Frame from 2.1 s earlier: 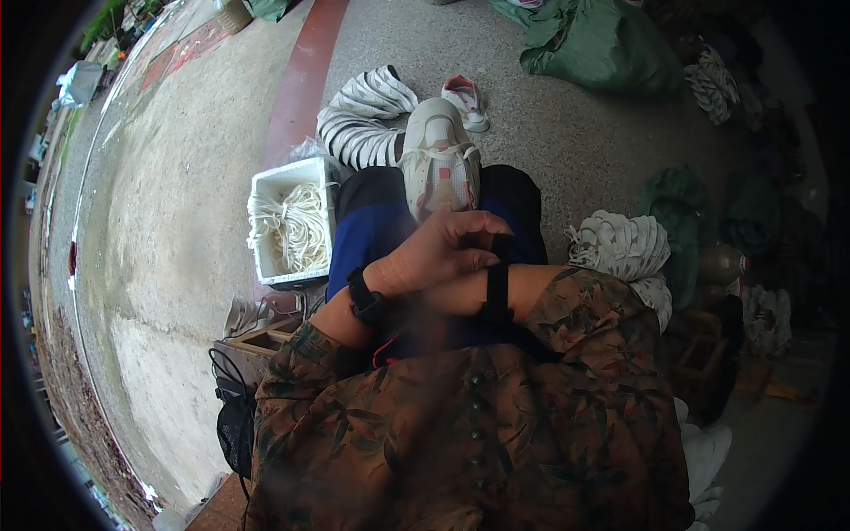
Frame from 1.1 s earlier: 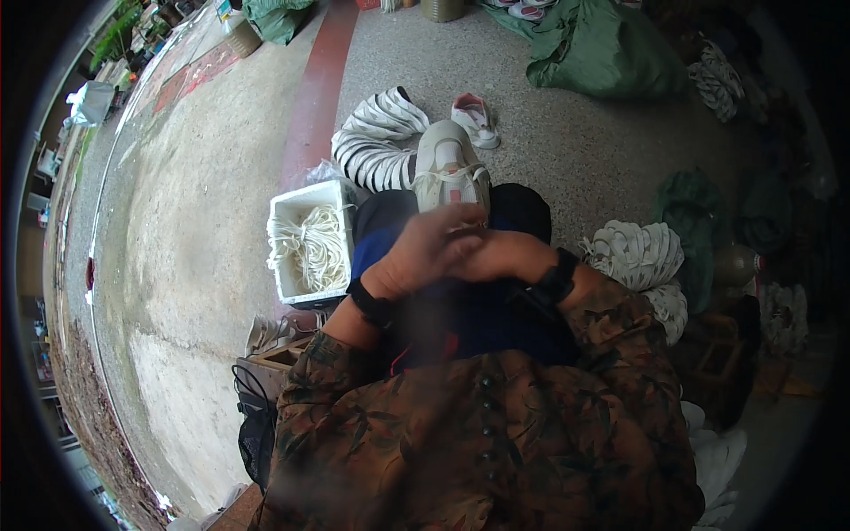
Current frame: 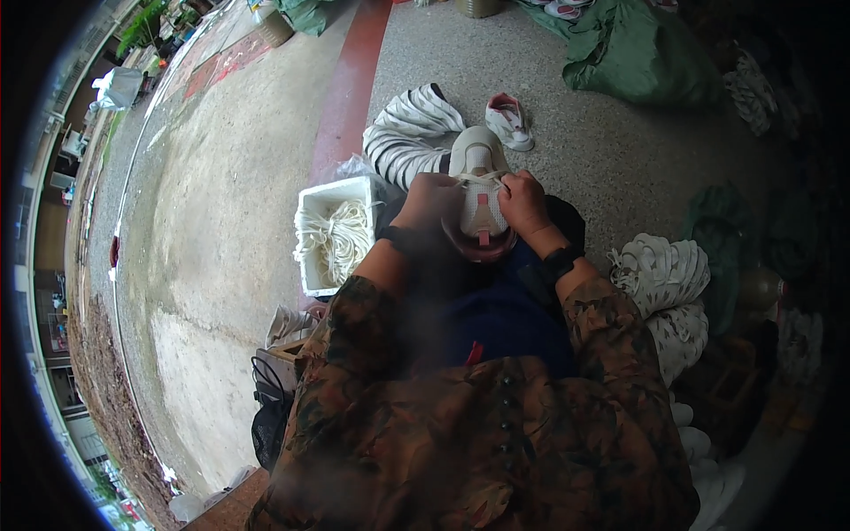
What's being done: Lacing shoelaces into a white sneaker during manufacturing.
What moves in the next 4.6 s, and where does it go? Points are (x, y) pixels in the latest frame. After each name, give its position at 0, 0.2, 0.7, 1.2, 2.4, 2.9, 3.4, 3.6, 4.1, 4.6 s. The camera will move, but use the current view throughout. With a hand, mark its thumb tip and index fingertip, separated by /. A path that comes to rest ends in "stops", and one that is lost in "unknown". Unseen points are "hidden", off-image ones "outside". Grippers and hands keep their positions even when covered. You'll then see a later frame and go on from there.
white shoelace: (479, 179) (466, 180) (479, 179) (473, 180) (461, 179) (473, 180) (473, 180) (473, 180) (477, 179) (469, 179)
left hand: (461, 190)/(460, 193) (458, 198)/(459, 198) (444, 183)/(449, 181) (425, 177)/(429, 177) (455, 195)/(452, 179) (424, 160)/(418, 146) (421, 174)/(418, 170) (439, 174)/(441, 169) (474, 198)/(462, 187) (462, 191)/(458, 190)
right hand: (503, 190)/(506, 188) (482, 194)/(482, 188) (424, 243)/(425, 244) (415, 259)/(429, 257) (466, 193)/(471, 189) (414, 227)/(407, 223) (410, 251)/(397, 252) (415, 252)/(406, 256) (493, 176)/(492, 174) (468, 188)/(469, 190)

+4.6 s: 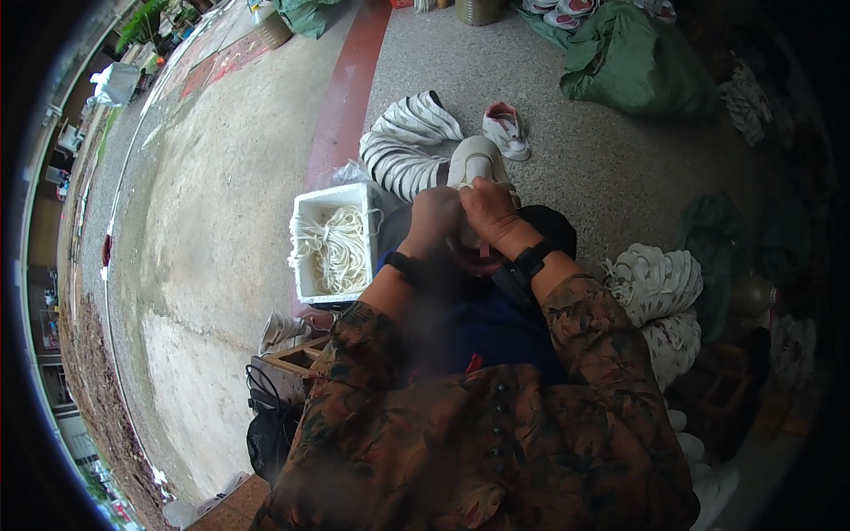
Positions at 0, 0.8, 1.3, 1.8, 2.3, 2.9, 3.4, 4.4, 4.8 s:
white shoelace: (467, 189) (493, 192) (510, 184) (507, 186) (486, 196) stops
left hand: (460, 200)/(456, 200) (453, 203)/(451, 200) (469, 207)/(467, 205) (486, 206)/(479, 204) (285, 241)/(283, 245) (409, 208)/(405, 207) (462, 205)/(456, 204) (458, 193)/(450, 198) (428, 191)/(426, 190)
right hand: (466, 198)/(467, 200) (453, 207)/(455, 204) (576, 179)/(572, 184) (553, 185)/(553, 194) (664, 286)/(665, 293) (518, 194)/(521, 198) (499, 181)/(499, 186) (509, 204)/(511, 206) (545, 203)/(548, 193)

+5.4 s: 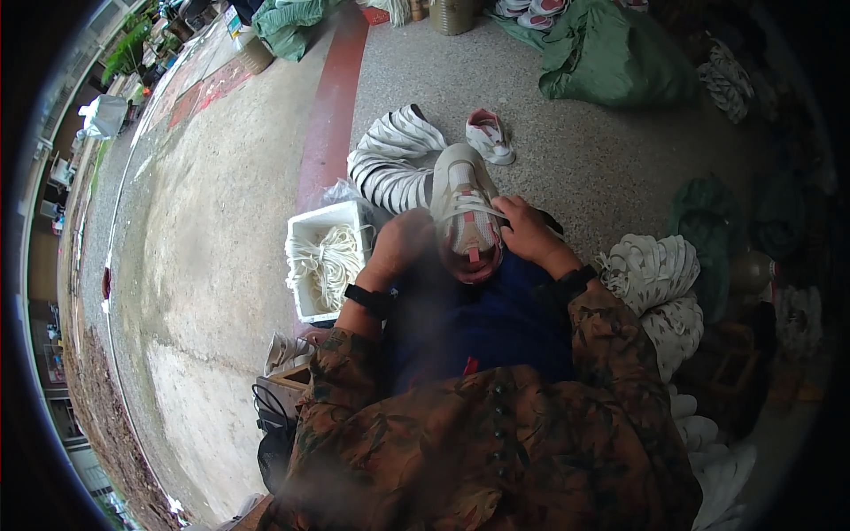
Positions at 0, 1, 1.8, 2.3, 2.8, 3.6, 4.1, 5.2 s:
left hand: (429, 228)/(427, 222) (448, 213)/(439, 213) (308, 243)/(309, 244) (256, 315)/(253, 317) (387, 251)/(386, 258) (430, 202)/(431, 207) (437, 212)/(439, 217) (440, 209)/(442, 213)
right hand: (503, 220)/(499, 206) (574, 169)/(583, 175) (637, 231)/(638, 234) (667, 279)/(668, 281) (535, 240)/(545, 244) (483, 204)/(489, 208) (491, 210)/(498, 210) (494, 218)/(496, 217)

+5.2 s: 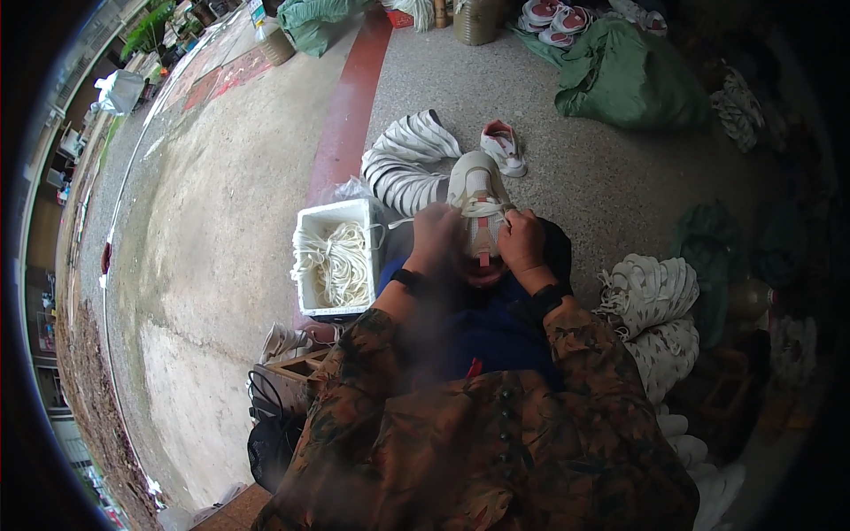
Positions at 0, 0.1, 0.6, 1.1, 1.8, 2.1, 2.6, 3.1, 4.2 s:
left hand: (454, 212)/(456, 217) (453, 214)/(454, 218) (452, 210)/(447, 213) (458, 212)/(453, 216) (453, 221)/(452, 226) (454, 221)/(445, 224) (481, 228)/(485, 221) (475, 237)/(477, 229) (471, 227)/(458, 230)
right hand: (505, 225)/(508, 225) (498, 227)/(501, 226) (476, 230)/(474, 227) (480, 222)/(467, 212) (464, 230)/(464, 228) (508, 228)/(511, 229) (496, 218)/(499, 219) (496, 219)/(500, 216) (510, 212)/(506, 217)

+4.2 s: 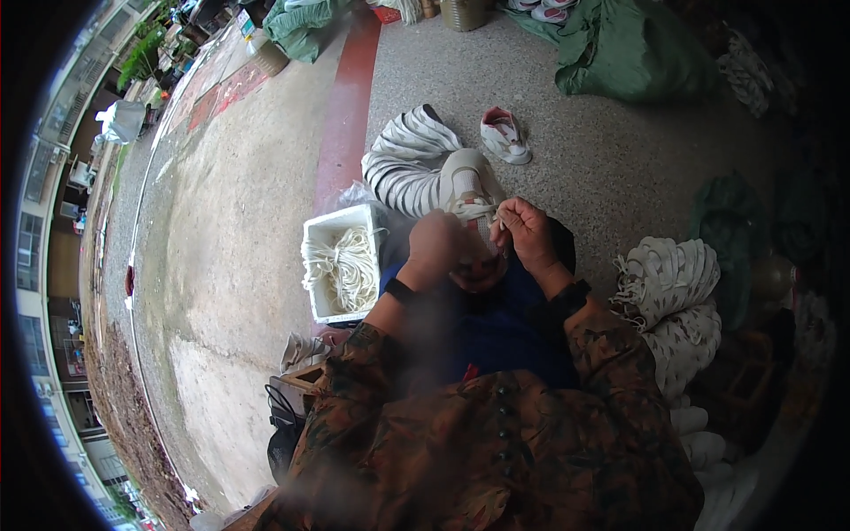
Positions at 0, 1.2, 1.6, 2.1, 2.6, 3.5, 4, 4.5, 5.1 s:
left hand: (466, 230)/(453, 234) (463, 237)/(461, 232) (471, 249)/(465, 235) (479, 235)/(474, 226) (478, 234)/(477, 232) (428, 203)/(432, 210) (420, 205)/(425, 210) (422, 205)/(426, 211) (426, 210)/(433, 218)
right hand: (501, 213)/(497, 219) (499, 224)/(497, 224) (501, 223)/(499, 222) (505, 224)/(502, 219) (504, 222)/(503, 218) (492, 220)/(490, 222) (491, 225)/(489, 228) (489, 222)/(488, 224) (483, 221)/(482, 222)

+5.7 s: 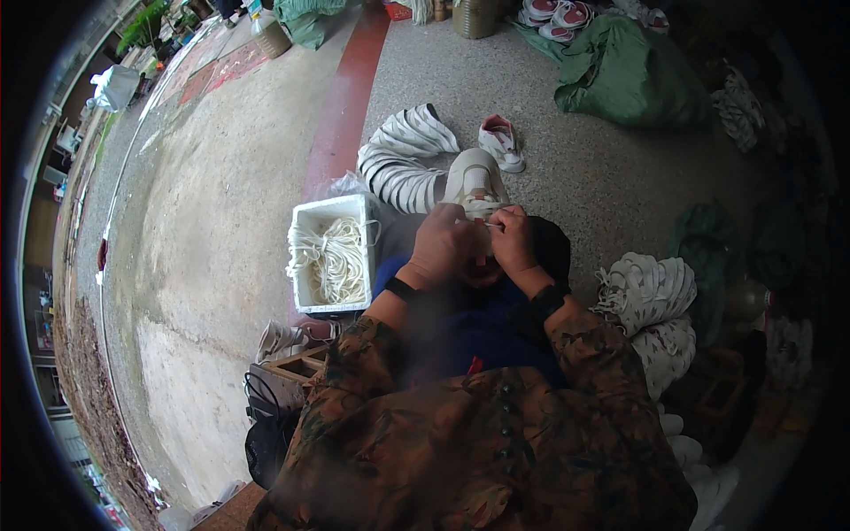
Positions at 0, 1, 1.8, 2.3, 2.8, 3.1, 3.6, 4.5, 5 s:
left hand: (470, 235)/(471, 233) (451, 228)/(451, 221) (265, 250)/(267, 256) (433, 226)/(428, 223) (464, 225)/(457, 221) (464, 213)/(454, 214) (467, 221)/(465, 216) (393, 239)/(392, 233) (390, 246)/(383, 236)
right hand: (493, 223)/(493, 224) (480, 219)/(482, 211) (657, 254)/(656, 260) (515, 220)/(518, 215) (500, 206)/(499, 206) (493, 198)/(494, 210) (496, 211)/(502, 215) (547, 239)/(555, 238) (546, 251)/(553, 239)

